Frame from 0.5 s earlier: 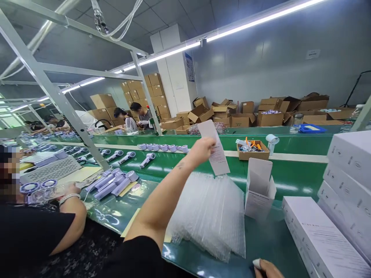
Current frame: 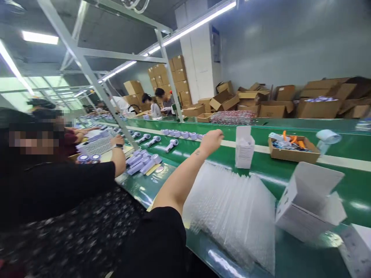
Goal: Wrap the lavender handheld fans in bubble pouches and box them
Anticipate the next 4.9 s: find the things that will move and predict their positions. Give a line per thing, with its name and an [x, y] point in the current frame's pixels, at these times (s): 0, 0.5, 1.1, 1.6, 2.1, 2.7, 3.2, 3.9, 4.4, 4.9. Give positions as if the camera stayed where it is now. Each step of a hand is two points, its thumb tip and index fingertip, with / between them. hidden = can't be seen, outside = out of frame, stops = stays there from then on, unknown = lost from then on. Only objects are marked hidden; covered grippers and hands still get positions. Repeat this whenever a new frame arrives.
white product box: [307, 207] [307, 207] [307, 207] [307, 207] [307, 207] [307, 207] [307, 207] [307, 207] [307, 207] [300, 217]
lavender handheld fan: hidden [182, 168] outside outside outside outside outside outside outside [313, 176]
bubble pouch: hidden hidden [268, 228] [293, 250] [304, 264] outside outside outside outside [316, 178]
left hand: [220, 141]/[220, 140] [185, 172]/[183, 181] [262, 268]/[258, 265] outside outside outside outside outside outside/[331, 265] [293, 152]/[285, 152]

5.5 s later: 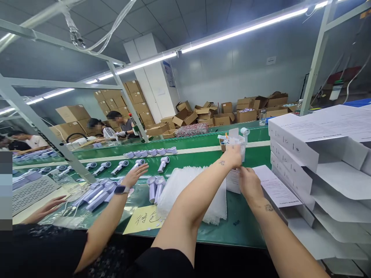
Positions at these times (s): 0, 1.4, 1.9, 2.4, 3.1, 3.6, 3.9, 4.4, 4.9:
white product box: [234, 181] [224, 150] stops
lavender handheld fan: [152, 188] hidden [144, 194] [232, 209] [259, 241] [263, 241] [251, 224] [257, 233] [255, 228]
bubble pouch: hidden hidden hidden [213, 193] [222, 187] [229, 195] [235, 196] [235, 184] [228, 195]
left hand: [240, 158]/[238, 152] [179, 154]/[179, 154] [149, 194]/[148, 200] [222, 215]/[220, 217] [218, 202]/[218, 203] [229, 201]/[226, 203] [231, 197]/[231, 200] [238, 223]/[242, 220] [240, 224]/[242, 219]

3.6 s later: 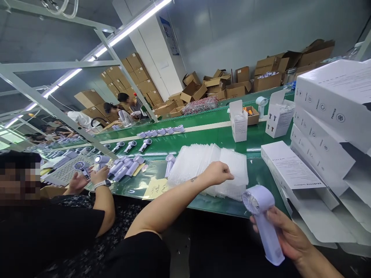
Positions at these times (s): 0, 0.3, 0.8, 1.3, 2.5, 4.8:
white product box: [288, 166] [288, 166] [288, 166] [288, 166] [277, 154] [232, 127]
lavender handheld fan: [264, 222] [253, 206] [258, 215] [258, 209] [229, 168] [234, 114]
bubble pouch: [234, 173] [239, 174] [240, 163] [230, 173] [232, 166] [234, 116]
left hand: [233, 178]/[230, 179] [235, 175]/[236, 177] [240, 200]/[244, 198] [242, 202]/[245, 197] [227, 163]/[228, 159] [230, 121]/[228, 118]
right hand: [262, 210]/[256, 204] [247, 193]/[244, 187] [251, 192]/[250, 183] [251, 188]/[255, 187] [249, 168]/[254, 172] [232, 202]/[234, 193]

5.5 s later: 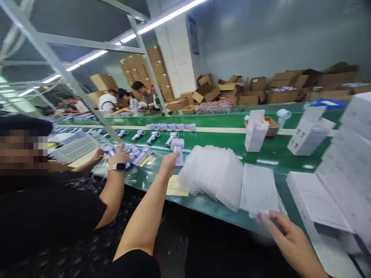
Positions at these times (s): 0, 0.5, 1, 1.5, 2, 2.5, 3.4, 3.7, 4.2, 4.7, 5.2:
white product box: [316, 202] [316, 202] [316, 202] [316, 202] [316, 202] [295, 190] [261, 171] [259, 163] [260, 183] [257, 184] [263, 186]
lavender handheld fan: [178, 151] [323, 255] [300, 242] [310, 250] [287, 193] [287, 174] [243, 143] [242, 133] [257, 149] [254, 157] [277, 167]
bubble pouch: [260, 190] [264, 190] [271, 186] [281, 182] [280, 186] [301, 197] [240, 140] [238, 130] [256, 149] [253, 157] [277, 167]
left hand: [186, 154]/[187, 160] [259, 210]/[257, 208] [271, 205]/[274, 209] [282, 226]/[289, 230] [276, 173]/[279, 177] [299, 196]/[293, 160] [219, 128]/[219, 131] [222, 118]/[220, 122] [249, 130]/[243, 132] [249, 131]/[245, 133] [284, 187]/[281, 170]
right hand: [261, 217]/[257, 212] [325, 245]/[310, 235] [300, 230]/[285, 213] [303, 221]/[293, 206] [294, 193]/[288, 195] [298, 164]/[300, 170] [278, 172]/[269, 161] [277, 165]/[270, 144] [270, 169]/[271, 149] [265, 174]/[265, 153] [278, 178]/[284, 158]

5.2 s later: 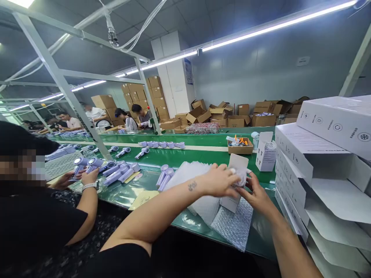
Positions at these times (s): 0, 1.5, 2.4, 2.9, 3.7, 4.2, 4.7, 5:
white product box: [232, 196] [231, 153] stops
lavender handheld fan: [162, 175] hidden outside [264, 262] [267, 224] [255, 191] [253, 181] [251, 175]
bubble pouch: [234, 224] [234, 224] [239, 202] [249, 200] [248, 192] [240, 196] [232, 189] [235, 179]
right hand: [237, 186]/[243, 170] [230, 218]/[230, 212] [274, 266]/[267, 249] [258, 236]/[257, 229] [256, 209]/[252, 207] [248, 198]/[248, 193] unknown

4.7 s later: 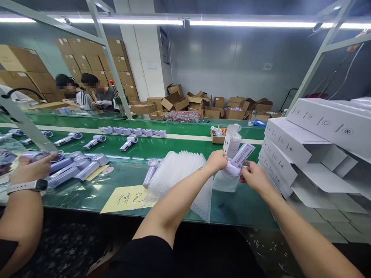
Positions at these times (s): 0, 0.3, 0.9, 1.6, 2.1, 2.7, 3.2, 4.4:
white product box: hidden hidden hidden [301, 139] [301, 139] [233, 146] [236, 209] [230, 199]
white product box: hidden hidden hidden hidden hidden hidden [252, 150] [261, 193]
lavender handheld fan: [242, 169] [241, 164] [245, 163] [234, 156] [210, 145] [186, 135] [222, 155] [221, 157]
bubble pouch: [227, 178] [230, 169] [234, 168] [233, 168] [208, 151] [184, 135] [220, 155] [217, 156]
left hand: [226, 159]/[227, 161] [223, 157]/[225, 159] [229, 158]/[231, 161] [243, 174]/[241, 144] unknown

